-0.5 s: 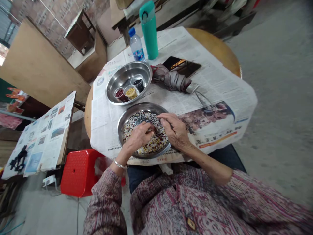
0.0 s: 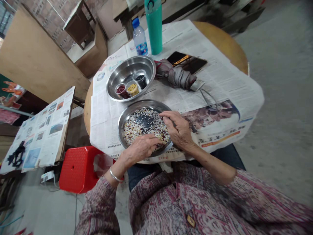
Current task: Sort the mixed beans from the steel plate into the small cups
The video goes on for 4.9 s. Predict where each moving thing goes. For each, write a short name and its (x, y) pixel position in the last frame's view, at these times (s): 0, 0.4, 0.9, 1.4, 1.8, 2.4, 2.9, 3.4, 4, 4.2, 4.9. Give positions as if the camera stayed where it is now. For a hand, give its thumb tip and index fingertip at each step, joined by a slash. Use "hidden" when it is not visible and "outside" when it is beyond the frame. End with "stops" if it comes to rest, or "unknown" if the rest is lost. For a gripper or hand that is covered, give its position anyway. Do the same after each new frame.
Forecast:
left hand: (157, 145)/(163, 145) (148, 133)/(146, 127) (151, 128)/(156, 128) (146, 139)/(150, 133) (146, 125)/(151, 124) (139, 144)/(140, 142) (155, 130)/(155, 121) (150, 139)/(154, 141) (147, 121)/(150, 115) (162, 128)/(159, 116) (137, 135)/(134, 126)

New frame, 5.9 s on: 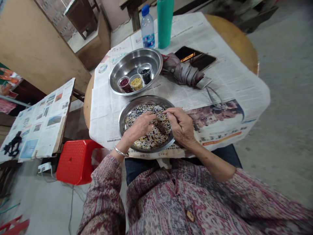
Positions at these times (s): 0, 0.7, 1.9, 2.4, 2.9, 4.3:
left hand: (151, 123)/(157, 123) (149, 135)/(153, 137) (161, 131)/(168, 131) (147, 135)/(141, 124) (153, 119)/(156, 114) (124, 121)/(126, 114)
right hand: (168, 113)/(161, 115) (168, 114)/(162, 116) (168, 114)/(162, 116) (168, 114)/(162, 116) (167, 115)/(162, 116) (148, 143)/(146, 143)

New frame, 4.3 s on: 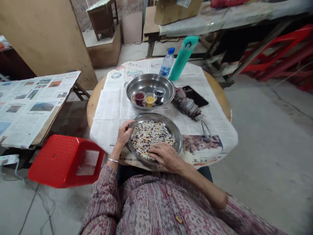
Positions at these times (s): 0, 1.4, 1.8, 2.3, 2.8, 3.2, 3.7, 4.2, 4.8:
right hand: (151, 154)/(148, 153) (148, 128)/(145, 126) (149, 142)/(147, 133) (146, 146)/(143, 147) (156, 138)/(151, 138) (145, 140)/(141, 141) (154, 154)/(150, 157) (141, 143)/(137, 140) (143, 129)/(139, 126)

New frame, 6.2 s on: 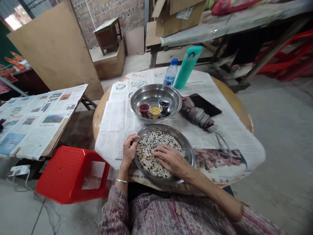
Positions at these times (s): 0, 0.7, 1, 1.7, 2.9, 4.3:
left hand: (137, 140)/(139, 138) (154, 161)/(158, 162) (152, 151)/(154, 147) (164, 150)/(157, 135) (152, 162)/(153, 164) (154, 164)/(161, 160)
right hand: (156, 157)/(152, 156) (165, 158)/(159, 156) (171, 155)/(165, 153) (174, 151)/(166, 146) (181, 149)/(174, 145) (169, 161)/(162, 160)

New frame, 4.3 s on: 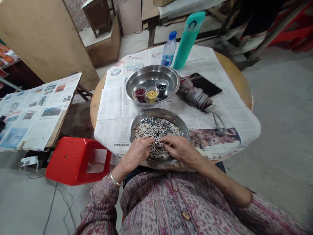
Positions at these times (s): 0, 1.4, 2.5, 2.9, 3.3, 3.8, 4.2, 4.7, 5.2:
left hand: (150, 147)/(156, 143) (144, 140)/(150, 140) (151, 132)/(154, 128) (139, 136)/(145, 133) (139, 132)/(144, 132) (157, 139)/(160, 131) (159, 139)/(163, 138) (154, 152)/(156, 155) (146, 138)/(144, 129)
right hand: (164, 143)/(158, 143) (161, 153)/(156, 156) (157, 130)/(155, 132) (147, 148)/(143, 148) (151, 136)/(148, 136) (165, 139)/(163, 134) (168, 138)/(161, 138) (169, 143)/(167, 147) (171, 133)/(164, 129)

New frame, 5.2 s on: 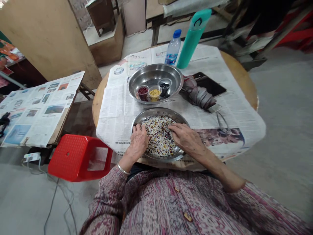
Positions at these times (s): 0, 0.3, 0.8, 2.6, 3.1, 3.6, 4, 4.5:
left hand: (147, 137)/(146, 128) (162, 136)/(165, 132) (154, 126)/(158, 128) (149, 138)/(149, 139) (150, 138)/(149, 139) (149, 136)/(149, 137) (148, 134)/(150, 135) (142, 132)/(146, 128)
right hand: (173, 132)/(166, 128) (177, 129)/(167, 124) (176, 129)/(168, 124) (151, 93)/(150, 94) (151, 93)/(149, 94) (154, 123)/(153, 125) (160, 126)/(157, 127) (154, 138)/(151, 138)

